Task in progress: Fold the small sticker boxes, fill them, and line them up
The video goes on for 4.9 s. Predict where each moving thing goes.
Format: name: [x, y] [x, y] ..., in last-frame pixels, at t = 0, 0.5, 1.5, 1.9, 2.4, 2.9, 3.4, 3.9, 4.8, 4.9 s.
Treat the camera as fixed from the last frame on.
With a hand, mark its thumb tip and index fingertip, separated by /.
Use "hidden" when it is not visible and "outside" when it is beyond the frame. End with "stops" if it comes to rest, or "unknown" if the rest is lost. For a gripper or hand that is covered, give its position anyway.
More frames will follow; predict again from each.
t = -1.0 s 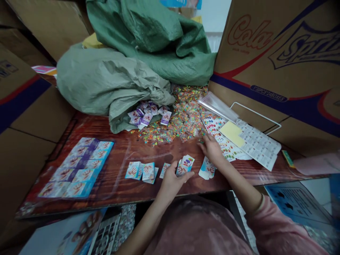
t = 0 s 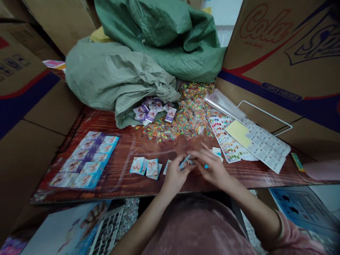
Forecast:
small blue sticker box: [185, 162] [190, 161] [191, 169] [189, 165] [192, 167] [189, 169] [170, 167] [172, 166] [169, 168] [169, 168]
left hand: [194, 164]/[193, 159] [194, 162]/[197, 158] [191, 159]/[196, 163] [189, 158]/[192, 160] [192, 159]/[196, 156] [190, 161]/[193, 157] [165, 166]/[172, 160] [170, 164]/[174, 159] [208, 168]/[205, 165] [207, 168]/[204, 164]
right hand: [197, 162]/[187, 155] [199, 161]/[192, 149] [192, 161]/[192, 144] [193, 161]/[192, 150] [195, 162]/[194, 157] [196, 166]/[189, 161] [208, 155]/[209, 148] [216, 157]/[216, 145] [217, 160]/[216, 149] [221, 158]/[218, 149]

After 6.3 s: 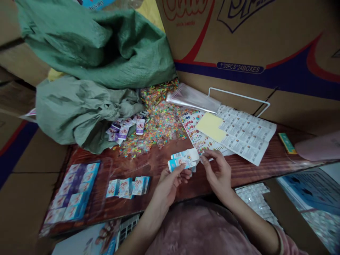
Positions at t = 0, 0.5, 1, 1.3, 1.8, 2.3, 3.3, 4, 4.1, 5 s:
small blue sticker box: [184, 160] [175, 168] [160, 184] [160, 193] [157, 191] [154, 194] [160, 178] hidden hidden [143, 187]
small blue sticker box: hidden [187, 161] [187, 161] [187, 161] [187, 161] [187, 161] [187, 161] [185, 167] [184, 170] [171, 179]
left hand: [186, 165]/[186, 167] [172, 168]/[179, 165] [168, 192]/[169, 197] [173, 198]/[176, 199] [174, 198]/[172, 194] [159, 178]/[162, 179] [162, 170]/[165, 167] [173, 176]/[171, 170] [174, 177]/[170, 170] [177, 185]/[180, 180]
right hand: [204, 158]/[203, 153] [188, 184]/[178, 184] [161, 186]/[151, 184] [166, 196]/[154, 202] [161, 189]/[164, 176] [162, 180]/[164, 178] [180, 169]/[188, 159] [185, 171]/[189, 156] [185, 163]/[190, 160] [173, 181]/[171, 182]

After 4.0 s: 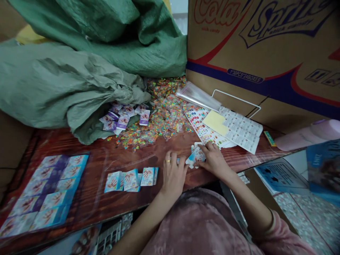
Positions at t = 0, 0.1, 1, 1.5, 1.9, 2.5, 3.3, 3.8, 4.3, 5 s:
small blue sticker box: [194, 157] [197, 158] [190, 163] [193, 166] [193, 166] [196, 167] [196, 170] [194, 173] [185, 160] [178, 163]
small blue sticker box: hidden [197, 149] [197, 149] [197, 149] [197, 149] [197, 149] [197, 149] [197, 149] [196, 154] [208, 157]
left hand: [187, 164]/[184, 158] [189, 163]/[185, 158] [196, 169]/[198, 165] [198, 171]/[200, 170] [202, 173]/[202, 170] [201, 163]/[195, 156] [191, 161]/[193, 159] [188, 162]/[190, 159] [182, 157]/[180, 156] [214, 169]/[212, 176]
right hand: [195, 160]/[198, 147] [200, 151]/[202, 149] [195, 163]/[193, 165] [196, 168]/[197, 171] [196, 168]/[197, 172] [200, 158]/[201, 156] [199, 161]/[198, 160] [200, 163]/[195, 168] [192, 158]/[196, 148] [205, 159]/[209, 163]

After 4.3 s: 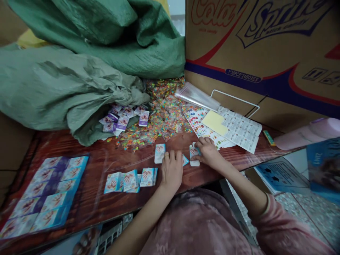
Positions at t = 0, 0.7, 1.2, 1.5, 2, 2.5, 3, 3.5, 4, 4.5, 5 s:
small blue sticker box: [184, 160] [164, 161] stops
small blue sticker box: [194, 154] [202, 158] [203, 164] [199, 164] [199, 166] [198, 164] [201, 152] [194, 166] [178, 153] [184, 141] [191, 154]
colorful nail sticker strip: [200, 127] [200, 127] [200, 127] [200, 127] [200, 127] [200, 127] [200, 127] [200, 127] [201, 130] [202, 156] [210, 158]
left hand: [181, 158]/[180, 156] [212, 169]/[210, 176] [215, 174]/[207, 167] [196, 156]/[199, 156] [194, 155]/[196, 155] [192, 156]/[195, 154] [191, 151]/[191, 149] [201, 168]/[197, 163] [190, 155]/[186, 152] [198, 144]/[191, 137] [203, 158]/[195, 154]
right hand: [191, 158]/[195, 148] [203, 159]/[207, 163] [202, 160]/[202, 154] [201, 156]/[201, 154] [203, 156]/[196, 157] [201, 156]/[197, 155] [206, 159]/[205, 150] [200, 138]/[207, 134] [205, 138]/[210, 133] [208, 159]/[213, 146] [212, 147]/[208, 144]

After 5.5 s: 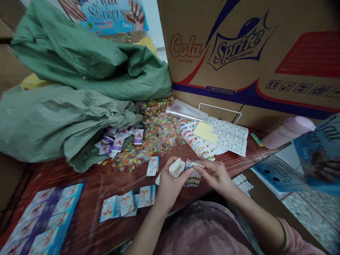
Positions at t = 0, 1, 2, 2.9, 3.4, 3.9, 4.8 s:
small blue sticker box: [177, 168] [171, 168] [173, 166] [182, 174] stops
colorful nail sticker strip: [193, 174] [189, 175] [188, 172] [181, 168] [175, 165] [174, 164] hidden
small clear candy packet: hidden hidden hidden hidden [181, 140] [189, 148] [184, 162]
left hand: [193, 170]/[184, 168] [186, 169]/[181, 165] [188, 169]/[182, 165] [190, 175]/[189, 174] [183, 171]/[183, 172] [182, 169]/[181, 172] [182, 169]/[181, 166]
right hand: [195, 169]/[188, 165] [192, 187]/[187, 175] [200, 178]/[189, 173] [190, 173]/[189, 173] [185, 145]/[180, 139] [187, 153]/[189, 145] [186, 168]/[184, 170]

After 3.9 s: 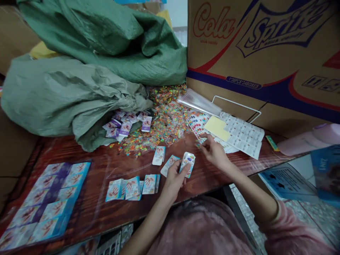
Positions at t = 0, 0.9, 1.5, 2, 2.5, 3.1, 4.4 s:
small blue sticker box: [169, 166] [169, 166] [169, 166] [169, 166] [169, 166] [168, 168] [176, 175]
small blue sticker box: [187, 165] [189, 167] [196, 169] [190, 172] [189, 176] [147, 182] [145, 183]
small clear candy packet: [199, 142] [194, 157] hidden hidden hidden hidden hidden
left hand: [190, 163]/[188, 166] [191, 163]/[188, 159] [195, 167]/[195, 163] [191, 169]/[187, 164] [188, 169]/[184, 163] [148, 176]/[147, 172] [178, 167]/[179, 161]
right hand: [198, 148]/[199, 140] [195, 163]/[192, 164] [198, 162]/[194, 155] [194, 166]/[193, 162] [193, 168]/[191, 167] [168, 177]/[169, 153] [194, 172]/[185, 168]

